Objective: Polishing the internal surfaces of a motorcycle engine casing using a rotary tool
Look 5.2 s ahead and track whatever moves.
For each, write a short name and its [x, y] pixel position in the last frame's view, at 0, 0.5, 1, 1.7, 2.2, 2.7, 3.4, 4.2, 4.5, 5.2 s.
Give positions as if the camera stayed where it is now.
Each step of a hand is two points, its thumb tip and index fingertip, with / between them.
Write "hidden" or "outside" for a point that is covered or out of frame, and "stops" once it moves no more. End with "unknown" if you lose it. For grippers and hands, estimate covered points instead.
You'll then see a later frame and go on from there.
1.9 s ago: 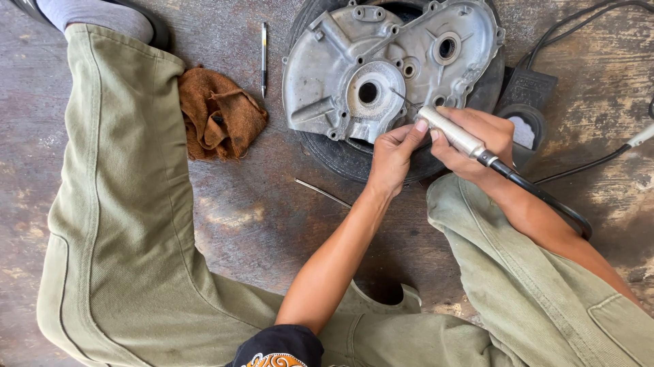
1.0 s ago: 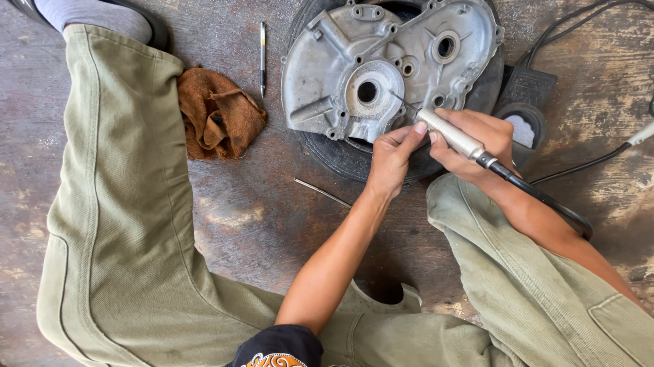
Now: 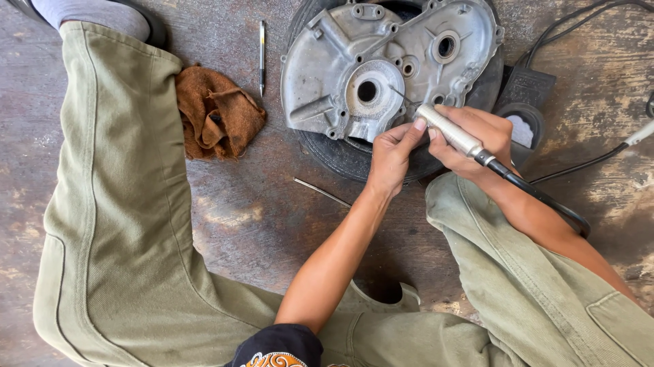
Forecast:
silver rotary tool handpiece with black flexible shaft: [450, 131] [451, 132] [450, 129] [445, 124] [449, 124] [445, 118] [446, 116] [450, 111] [451, 110] [444, 106]
left hand: [421, 123]/[428, 126] [422, 124]/[428, 128] [419, 123]/[427, 126] [418, 119]/[426, 121] [419, 120]/[426, 122] [419, 115]/[425, 118] [420, 111]/[427, 116] [422, 109]/[427, 113] [422, 108]/[427, 112] [417, 106]/[423, 109]
right hand: [430, 123]/[434, 108] [433, 125]/[437, 112] [430, 123]/[434, 107] [426, 119]/[430, 104] [426, 119]/[430, 103] [424, 113]/[429, 99] [422, 110]/[428, 98] [426, 106]/[432, 93] [428, 104]/[435, 93] [420, 101]/[428, 90]

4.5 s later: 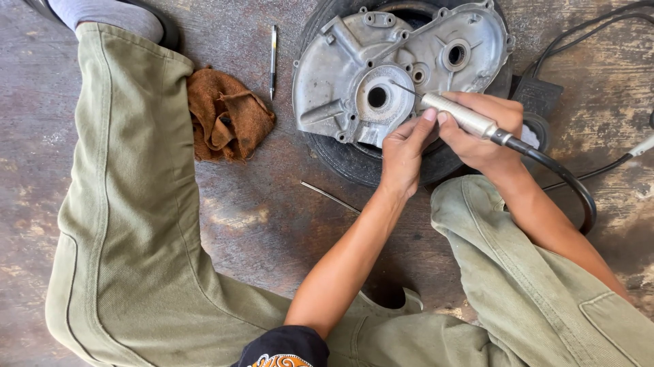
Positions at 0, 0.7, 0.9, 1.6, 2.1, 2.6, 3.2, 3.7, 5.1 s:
silver rotary tool handpiece with black flexible shaft: [460, 115] [453, 111] [456, 113] [449, 111] [447, 114] [573, 102] hidden hidden [569, 86]
brown cloth rag: [230, 114] [230, 114] [230, 114] [230, 114] [230, 114] [230, 114] [230, 114] [269, 166] [251, 94]
left hand: [430, 113]/[435, 117] [426, 111]/[431, 114] [427, 113]/[431, 116] [422, 111]/[428, 112] [421, 114]/[428, 115] [367, 84]/[359, 80] [345, 121]/[320, 79] [280, 134]/[263, 107] [182, 1]/[162, 13]
right hand: [438, 109]/[445, 98] [430, 105]/[438, 95] [432, 106]/[441, 95] [428, 106]/[434, 93] [425, 108]/[430, 96] [561, 96]/[562, 73] unknown

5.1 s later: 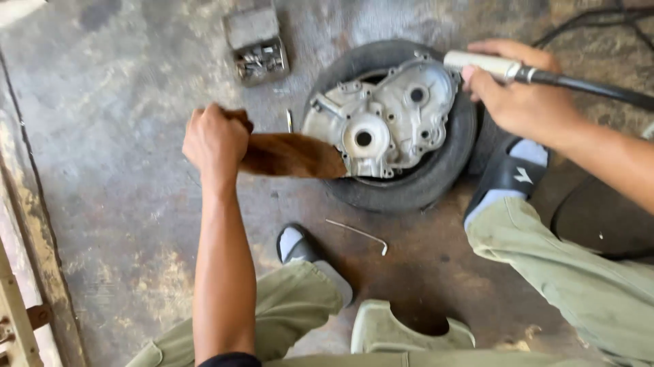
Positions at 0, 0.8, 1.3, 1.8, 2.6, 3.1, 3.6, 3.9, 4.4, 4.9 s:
silver rotary tool handpiece with black flexible shaft: [484, 66] [478, 77] [468, 79] [468, 80] [450, 93] [447, 107] [470, 154] [433, 154] [441, 139] [435, 176]
brown cloth rag: [281, 153] [326, 117] [321, 124] [323, 134] [306, 143] [279, 154] [273, 155] stops
left hand: [231, 106]/[222, 115] [340, 119]/[339, 115] [346, 135]/[334, 129] [369, 138]/[365, 115] [350, 163]/[332, 170] [271, 154]/[260, 163] [366, 173]/[364, 173] [364, 174]/[354, 167] [384, 168]/[360, 153] [404, 160]/[416, 163]
right hand: [475, 65]/[472, 37] [469, 83]/[463, 59] [457, 88]/[452, 65] [459, 89]/[453, 66] [440, 100]/[437, 79] [438, 113]/[431, 92] [450, 144]/[454, 122] [418, 152]/[423, 133] [422, 136]/[423, 119] [405, 162]/[419, 150]

